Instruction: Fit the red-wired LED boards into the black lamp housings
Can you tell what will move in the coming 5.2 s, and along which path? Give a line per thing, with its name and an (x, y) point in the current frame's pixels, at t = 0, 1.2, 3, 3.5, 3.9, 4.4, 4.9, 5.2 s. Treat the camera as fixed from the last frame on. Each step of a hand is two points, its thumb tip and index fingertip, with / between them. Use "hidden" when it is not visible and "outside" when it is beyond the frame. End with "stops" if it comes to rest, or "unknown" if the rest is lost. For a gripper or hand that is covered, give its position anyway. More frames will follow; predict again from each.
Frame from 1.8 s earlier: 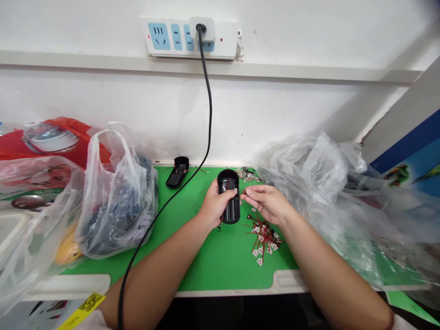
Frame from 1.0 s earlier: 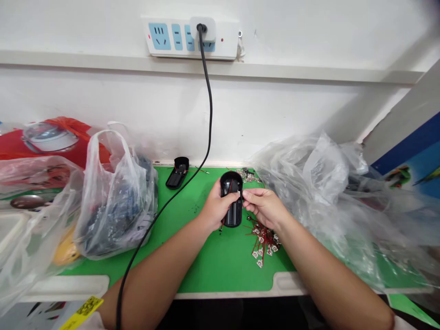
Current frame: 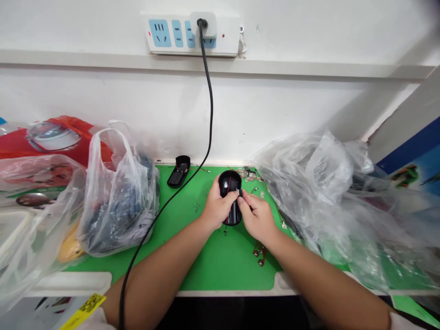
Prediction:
black lamp housing: (231, 196) (238, 212) hidden hidden hidden hidden hidden hidden
black lamp housing: (179, 171) (179, 171) (172, 179) (182, 180) (209, 216) (230, 228) (223, 192) (228, 195)
left hand: (237, 192)/(229, 175) (253, 214)/(248, 192) unknown
right hand: (238, 199)/(232, 205) (253, 188)/(242, 174) (165, 181)/(184, 172) (185, 184)/(200, 171) (210, 225)/(241, 190) (230, 235)/(261, 201) (227, 192)/(221, 189) (228, 190)/(224, 195)

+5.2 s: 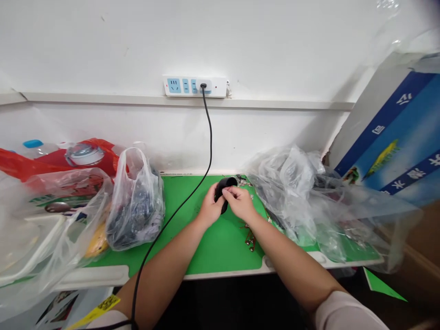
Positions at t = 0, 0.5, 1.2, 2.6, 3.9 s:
right hand: (225, 191)/(221, 196) (237, 182)/(234, 189) (268, 207)/(264, 208) (263, 218)/(258, 217) (251, 201)/(254, 199)

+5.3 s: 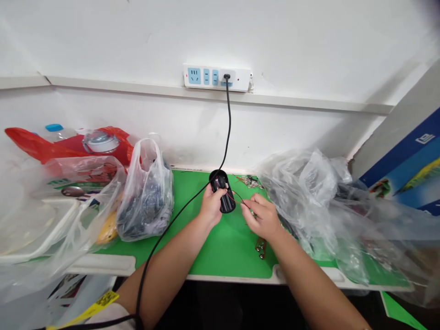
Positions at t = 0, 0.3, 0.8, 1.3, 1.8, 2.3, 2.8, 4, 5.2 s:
black lamp housing: (223, 191) (221, 189) (222, 192) (229, 199) stops
left hand: (227, 190)/(222, 183) (225, 186)/(220, 181) (228, 187)/(223, 183) (236, 193)/(230, 190) (238, 199)/(233, 189) (239, 197)/(232, 192) (238, 197)/(231, 190) (240, 199)/(234, 188) (238, 197)/(231, 186)
right hand: (244, 207)/(240, 207) (241, 207)/(241, 213) (258, 198)/(246, 201) (251, 198)/(248, 190) (247, 204)/(244, 199) (247, 199)/(247, 196) (251, 193)/(250, 195) (245, 198)/(242, 198) (239, 203)/(231, 200)

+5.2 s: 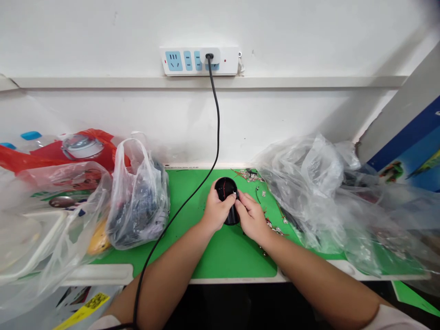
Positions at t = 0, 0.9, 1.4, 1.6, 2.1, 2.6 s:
black lamp housing: (228, 200) (229, 201) (226, 198) (230, 202) (237, 209) (238, 196)
left hand: (236, 194)/(227, 182) (237, 198)/(229, 189) (236, 194)/(228, 189) (239, 195)/(233, 191) (249, 207)/(246, 198) (250, 208)/(246, 195)
right hand: (236, 201)/(228, 198) (240, 206)/(230, 199) (238, 203)/(230, 195) (250, 188)/(240, 188) (246, 192)/(239, 181) (245, 195)/(240, 180)

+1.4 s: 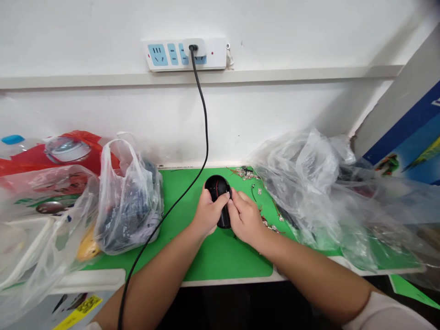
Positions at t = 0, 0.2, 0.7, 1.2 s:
black lamp housing: (219, 198) (224, 202) (230, 209) (232, 196)
left hand: (230, 194)/(221, 189) (232, 195)/(226, 191) (242, 206)/(240, 197) (244, 207)/(241, 194)
right hand: (231, 203)/(224, 195) (243, 187)/(233, 188) (239, 192)/(233, 180) (238, 194)/(233, 179)

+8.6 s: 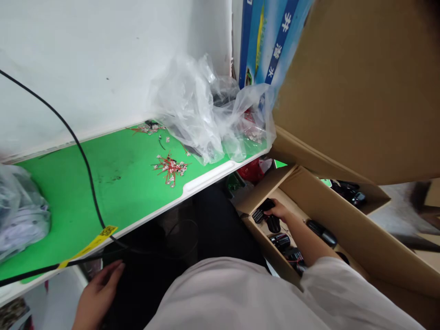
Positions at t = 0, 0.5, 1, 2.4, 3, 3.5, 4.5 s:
black lamp housing: (271, 218) hidden hidden (117, 142) (111, 156) (74, 158) (74, 158)
black lamp housing: (263, 212) hidden hidden (47, 169) (60, 164) (72, 155) (78, 153)
black lamp housing: (265, 213) hidden hidden (36, 174) (50, 172) (51, 164) (42, 172)
left hand: (123, 265)/(121, 263) (121, 274)/(129, 262) (106, 176)/(117, 173) (50, 173)/(45, 167) (62, 172)/(45, 161) (67, 174)/(45, 162) (34, 170)/(25, 173)

